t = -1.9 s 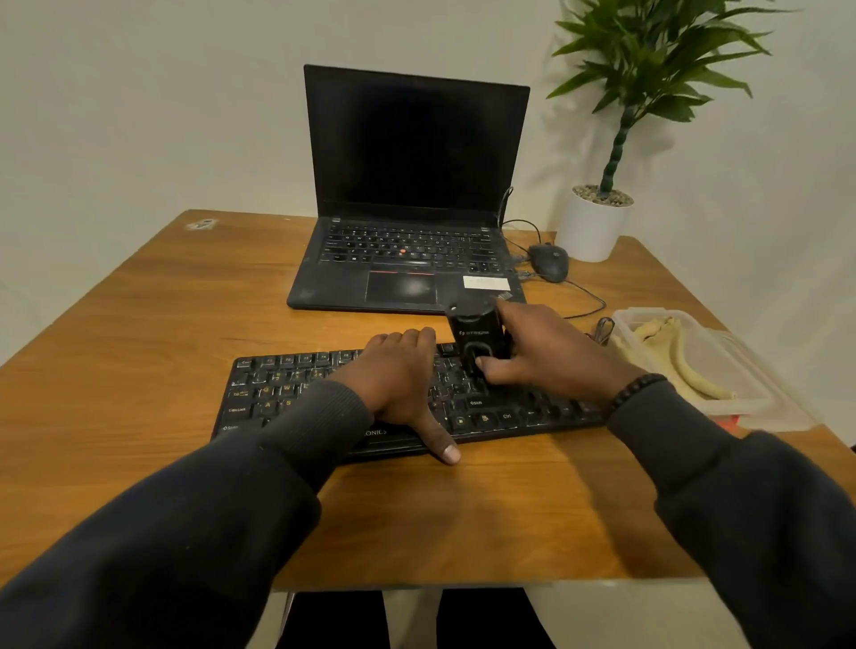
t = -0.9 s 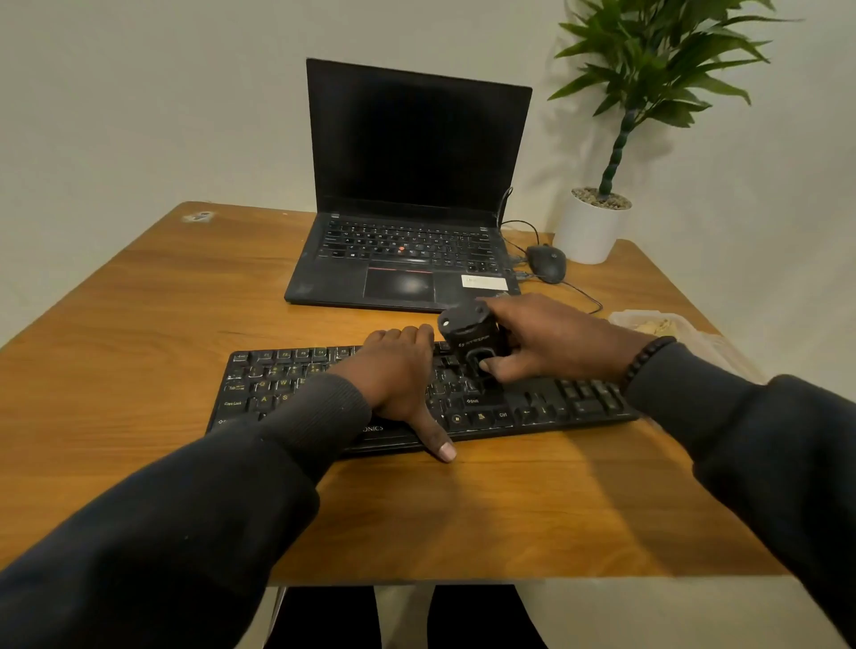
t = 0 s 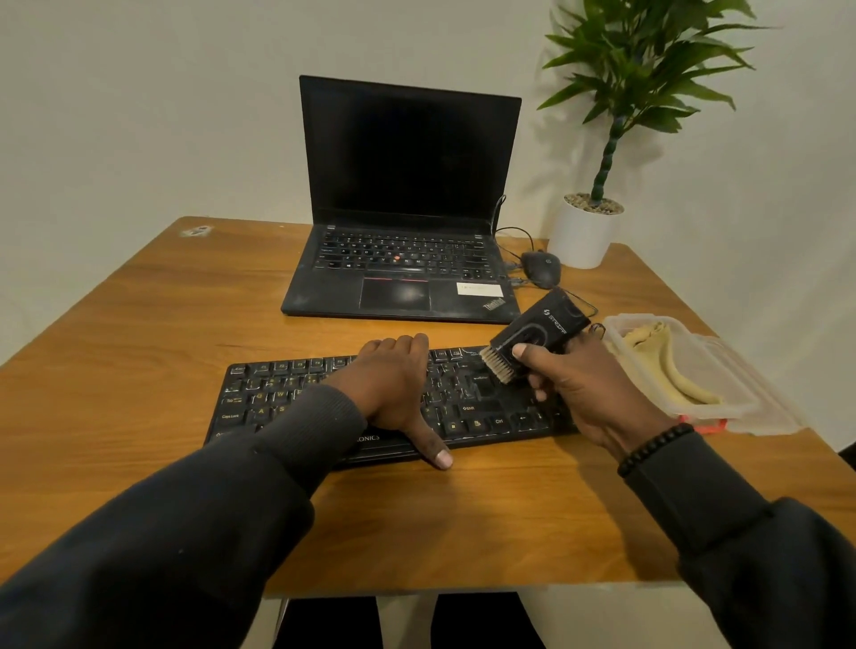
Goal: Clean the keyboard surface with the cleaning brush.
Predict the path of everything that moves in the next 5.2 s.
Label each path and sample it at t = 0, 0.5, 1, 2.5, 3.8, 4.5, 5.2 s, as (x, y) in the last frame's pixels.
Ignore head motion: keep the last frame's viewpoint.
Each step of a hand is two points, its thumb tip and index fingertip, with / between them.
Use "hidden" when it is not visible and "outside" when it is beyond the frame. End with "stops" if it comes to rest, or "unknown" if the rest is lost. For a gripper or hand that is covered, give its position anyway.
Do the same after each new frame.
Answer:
black cleaning brush: (535, 335) (490, 336) (481, 337) (520, 355) (478, 361) (476, 348) (469, 362)
left hand: (447, 462)/(426, 342) (446, 461)/(426, 340) (446, 461)/(426, 341) (448, 461)/(427, 340) (447, 460)/(428, 337) (446, 457)/(426, 331) (341, 480)/(333, 349)
right hand: (514, 349)/(513, 343) (471, 362)/(479, 327) (463, 362)/(472, 330) (497, 368)/(503, 351) (459, 382)/(468, 349) (459, 370)/(465, 342) (451, 381)/(459, 355)

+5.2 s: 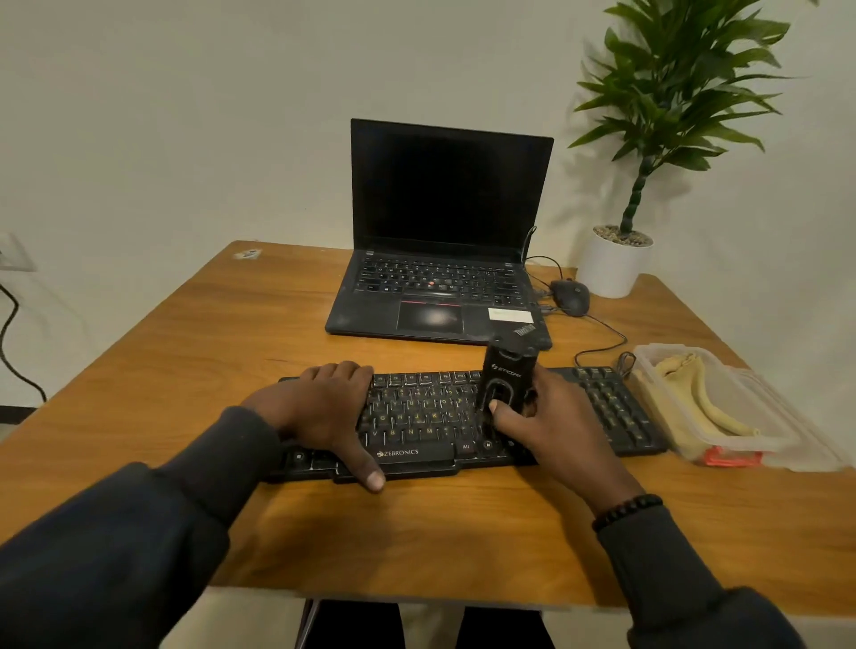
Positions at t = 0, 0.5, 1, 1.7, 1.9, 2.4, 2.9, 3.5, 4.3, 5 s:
black cleaning brush: (506, 384) (488, 385) (474, 387) (410, 381) (458, 378) (395, 384) (319, 387) (300, 367) (295, 375) (305, 376)
left hand: (384, 490)/(375, 367) (379, 488)/(374, 376) (379, 487)/(374, 378) (381, 484)/(376, 373) (372, 487)/(374, 350) (321, 485)/(331, 355) (295, 487)/(308, 354) (297, 489)/(288, 348) (296, 489)/(292, 346) (298, 487)/(282, 343)
right hand: (488, 401)/(496, 377) (473, 407)/(480, 369) (463, 408)/(464, 369) (399, 406)/(403, 376) (443, 398)/(449, 371) (384, 409)/(385, 376) (312, 412)/(313, 377) (282, 394)/(295, 370) (284, 399)/(289, 373) (295, 402)/(299, 379)

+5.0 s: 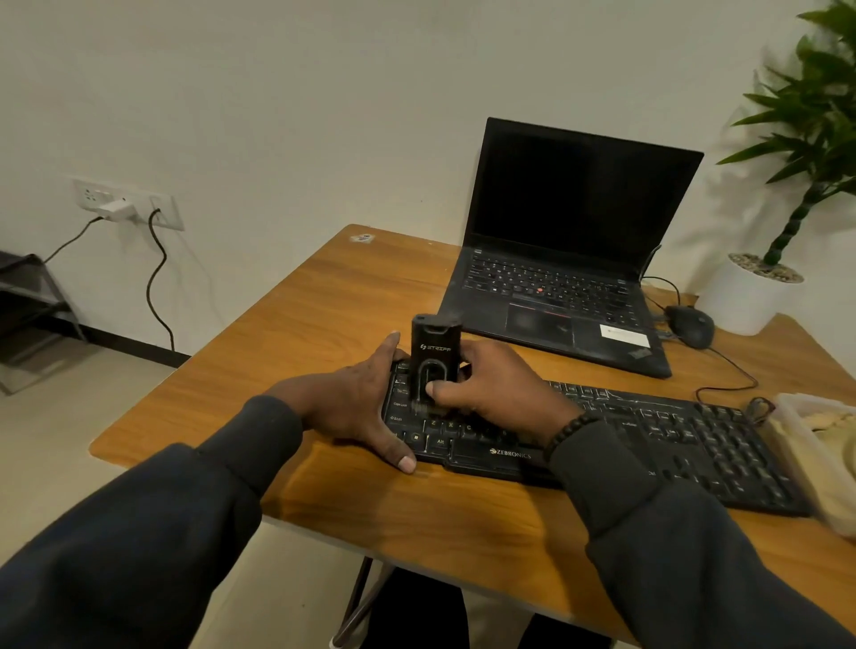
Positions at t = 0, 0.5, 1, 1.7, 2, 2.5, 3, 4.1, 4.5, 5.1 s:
black cleaning brush: (433, 363) (458, 367) (472, 353) (439, 364) (454, 363) (484, 368) (473, 364) (531, 380) (549, 374) (552, 376)
right hand: (423, 386)/(426, 364) (447, 388)/(448, 362) (459, 378)/(461, 355) (446, 393)/(446, 375) (456, 387)/(451, 359) (486, 394)/(486, 372) (475, 393)/(474, 370) (528, 409)/(527, 382) (544, 401)/(546, 374) (545, 399)/(549, 374)

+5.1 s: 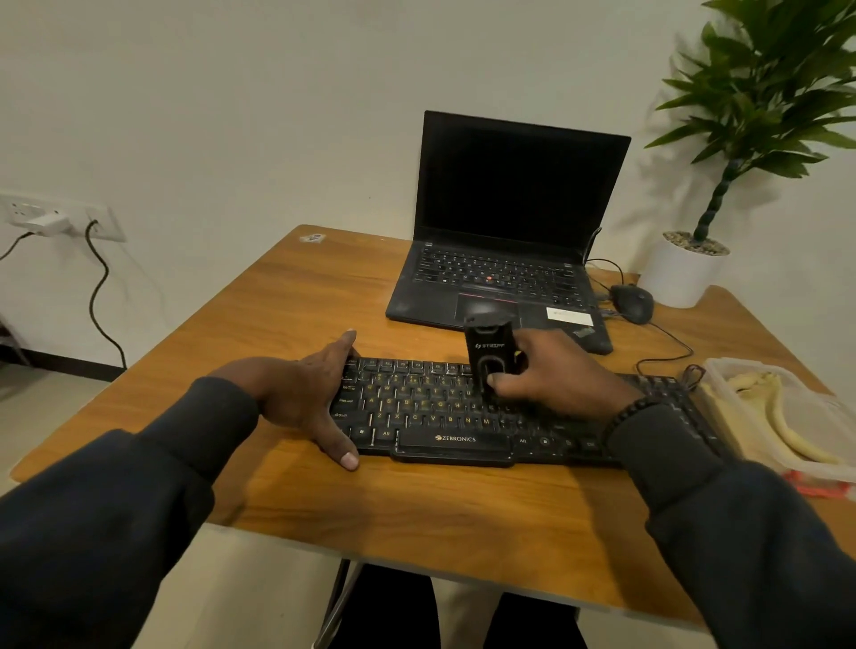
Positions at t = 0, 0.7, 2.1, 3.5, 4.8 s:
black cleaning brush: (491, 359) (510, 359) (538, 360) (571, 369) (559, 355)
left hand: (358, 459)/(357, 326) (359, 458)/(360, 327) (362, 459)/(363, 326) (499, 479)/(497, 371) (484, 477)/(486, 366)
right hand: (485, 381)/(489, 357) (504, 381)/(507, 365) (527, 384)/(530, 356) (556, 386)/(565, 364) (548, 375)/(554, 356)

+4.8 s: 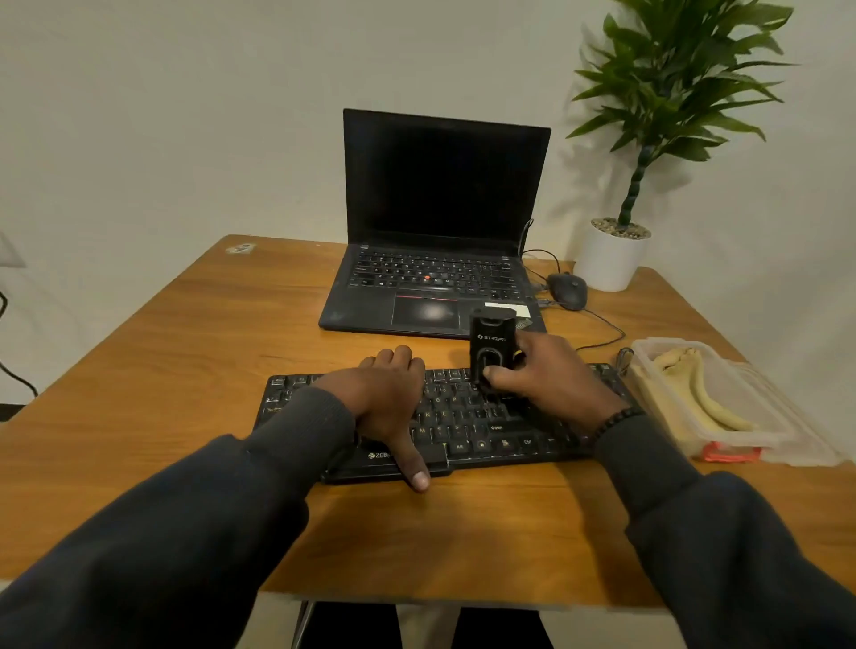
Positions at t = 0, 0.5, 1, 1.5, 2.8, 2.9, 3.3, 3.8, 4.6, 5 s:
black cleaning brush: (491, 352) (465, 351) (460, 356) (477, 357) (510, 327) (507, 326) (507, 327) (410, 349) (432, 338) (400, 344)
left hand: (422, 487)/(423, 369) (427, 480)/(427, 338) (429, 480)/(428, 337) (430, 482)/(425, 338) (377, 476)/(375, 341) (370, 478)/(368, 341) (360, 483)/(354, 348) (349, 485)/(349, 354) (349, 484)/(346, 347) (348, 486)/(346, 346)
right hand: (482, 374)/(487, 354) (454, 373)/(464, 357) (446, 379)/(454, 360) (464, 374)/(473, 360) (487, 328)/(482, 334) (485, 328)/(478, 335) (483, 331)/(481, 335) (397, 375)/(405, 346) (424, 363)/(423, 321) (395, 375)/(397, 338)

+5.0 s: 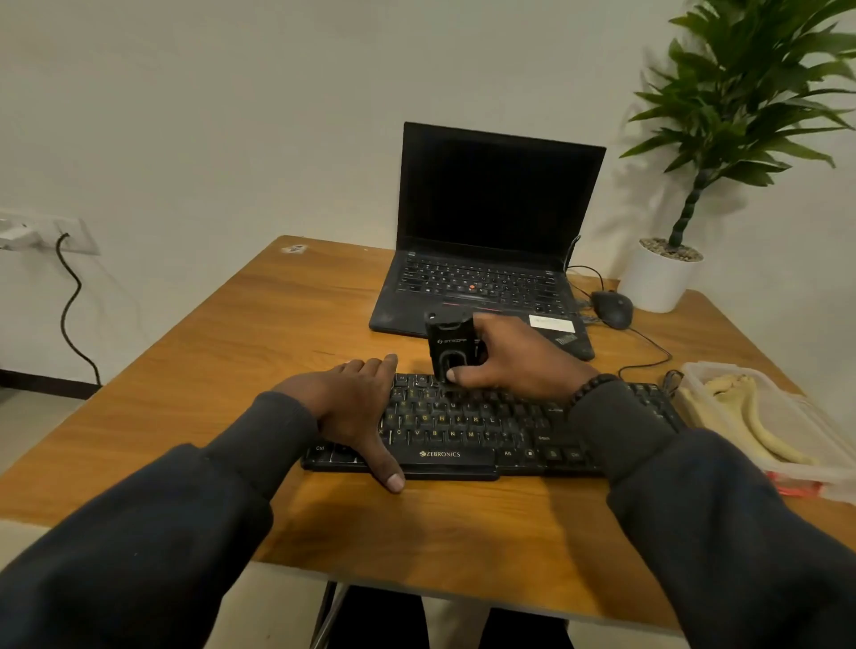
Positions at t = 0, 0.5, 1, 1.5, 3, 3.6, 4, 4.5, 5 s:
black cleaning brush: (453, 349) (442, 360) (463, 356) (452, 354) (399, 340) (353, 351) stops
left hand: (400, 482)/(399, 348) (397, 483)/(399, 373) (396, 486)/(399, 376) (397, 486)/(396, 376) (341, 477)/(353, 362) (331, 481)/(342, 354) (331, 478)/(330, 346) (336, 472)/(309, 334) (333, 471)/(308, 337)
right hand: (448, 379)/(450, 344) (438, 389)/(439, 350) (460, 381)/(462, 351) (448, 377)/(449, 345) (395, 366)/(401, 342) (346, 376)/(349, 341) (356, 380)/(359, 350) stops

